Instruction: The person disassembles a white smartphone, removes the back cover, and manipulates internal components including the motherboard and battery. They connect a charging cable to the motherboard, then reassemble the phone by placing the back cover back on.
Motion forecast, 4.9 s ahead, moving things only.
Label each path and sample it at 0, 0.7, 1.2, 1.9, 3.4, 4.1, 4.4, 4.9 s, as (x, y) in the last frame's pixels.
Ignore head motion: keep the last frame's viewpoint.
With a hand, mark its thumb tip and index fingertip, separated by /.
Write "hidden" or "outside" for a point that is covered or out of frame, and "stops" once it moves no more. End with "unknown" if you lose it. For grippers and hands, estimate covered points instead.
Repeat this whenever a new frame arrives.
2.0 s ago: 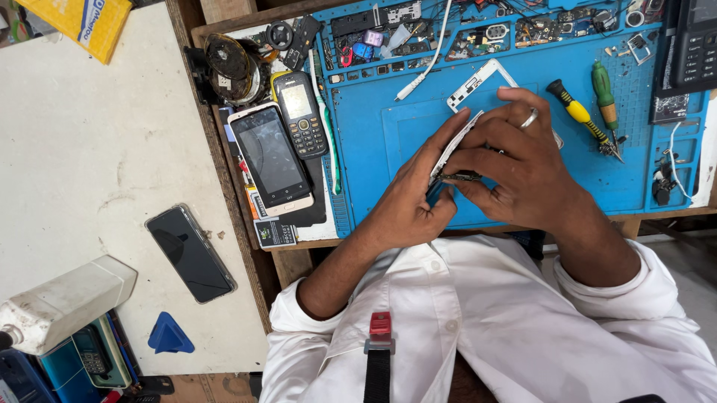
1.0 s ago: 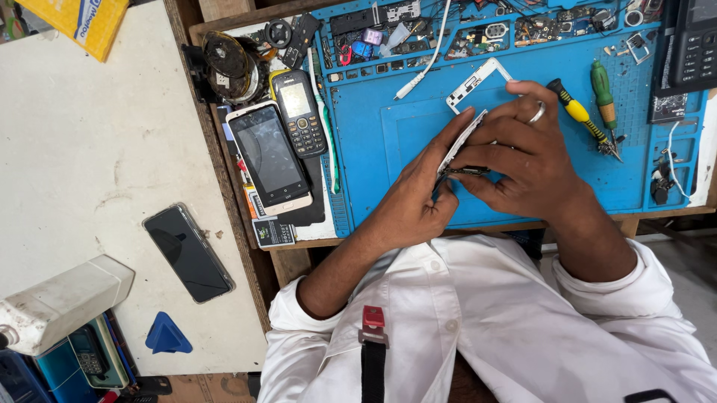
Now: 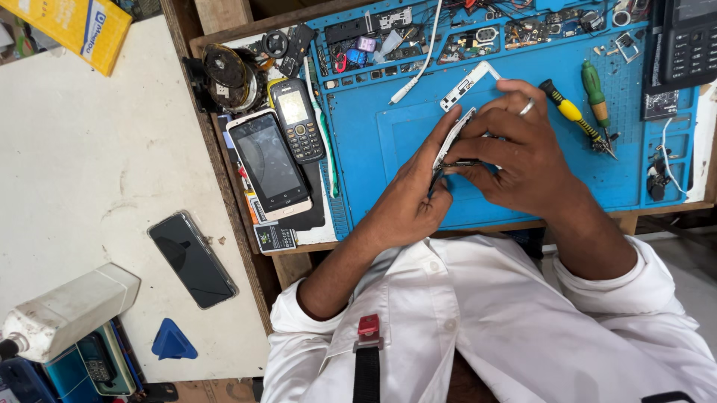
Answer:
left hand: (433, 193)/(452, 108) (436, 190)/(454, 109) (437, 195)/(450, 110) (443, 193)/(460, 107) (444, 190)/(459, 101) (444, 190)/(449, 102) (444, 189)/(447, 99) (447, 186)/(445, 91)

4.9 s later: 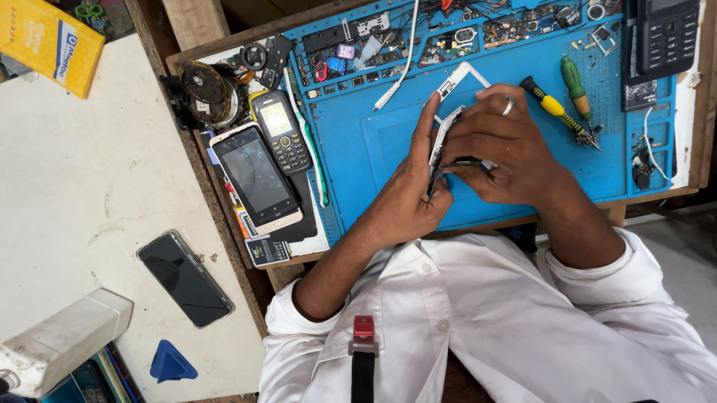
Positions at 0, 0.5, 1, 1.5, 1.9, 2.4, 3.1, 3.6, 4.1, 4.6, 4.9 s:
opened white smartphone with black battery: (439, 150) (446, 148) (443, 151) (439, 150) (434, 154) (434, 165) (442, 170) (439, 168) (438, 165) stops
green phone motherboard: (465, 162) (481, 166) (475, 168) (470, 162) (466, 166) (477, 125) (493, 87) (463, 110) (448, 125) (449, 130) (441, 130)
left hand: (437, 187)/(428, 95) (445, 187)/(438, 90) (442, 185)/(433, 96) (433, 182)/(426, 91) (438, 186)/(427, 96) (448, 176)/(438, 98) (450, 176)/(458, 114) (445, 169)/(445, 108) (445, 162)/(433, 99) (445, 174)/(409, 94) (447, 172)/(415, 101)
right hand: (441, 173)/(450, 159) (456, 174)/(465, 166) (452, 177)/(458, 167) (452, 170)/(453, 157) (452, 169)/(456, 155) (453, 147)/(455, 109) (508, 62)/(491, 47) (478, 124)/(455, 52) (463, 126)/(444, 102) (463, 120)/(448, 107) (457, 117)/(443, 108)

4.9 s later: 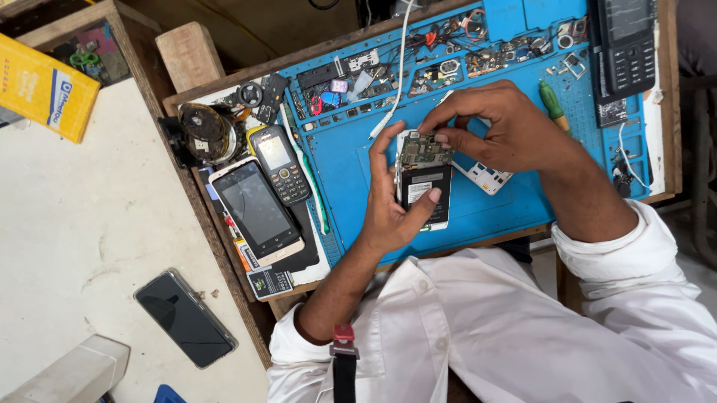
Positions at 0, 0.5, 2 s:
green phone motherboard: (426, 151) (424, 152) (403, 149)
left hand: (434, 190)/(399, 126) (434, 198)/(405, 123) (403, 160)/(394, 130)
right hand: (439, 139)/(425, 131) (441, 139)/(426, 135) (585, 105)/(585, 94)

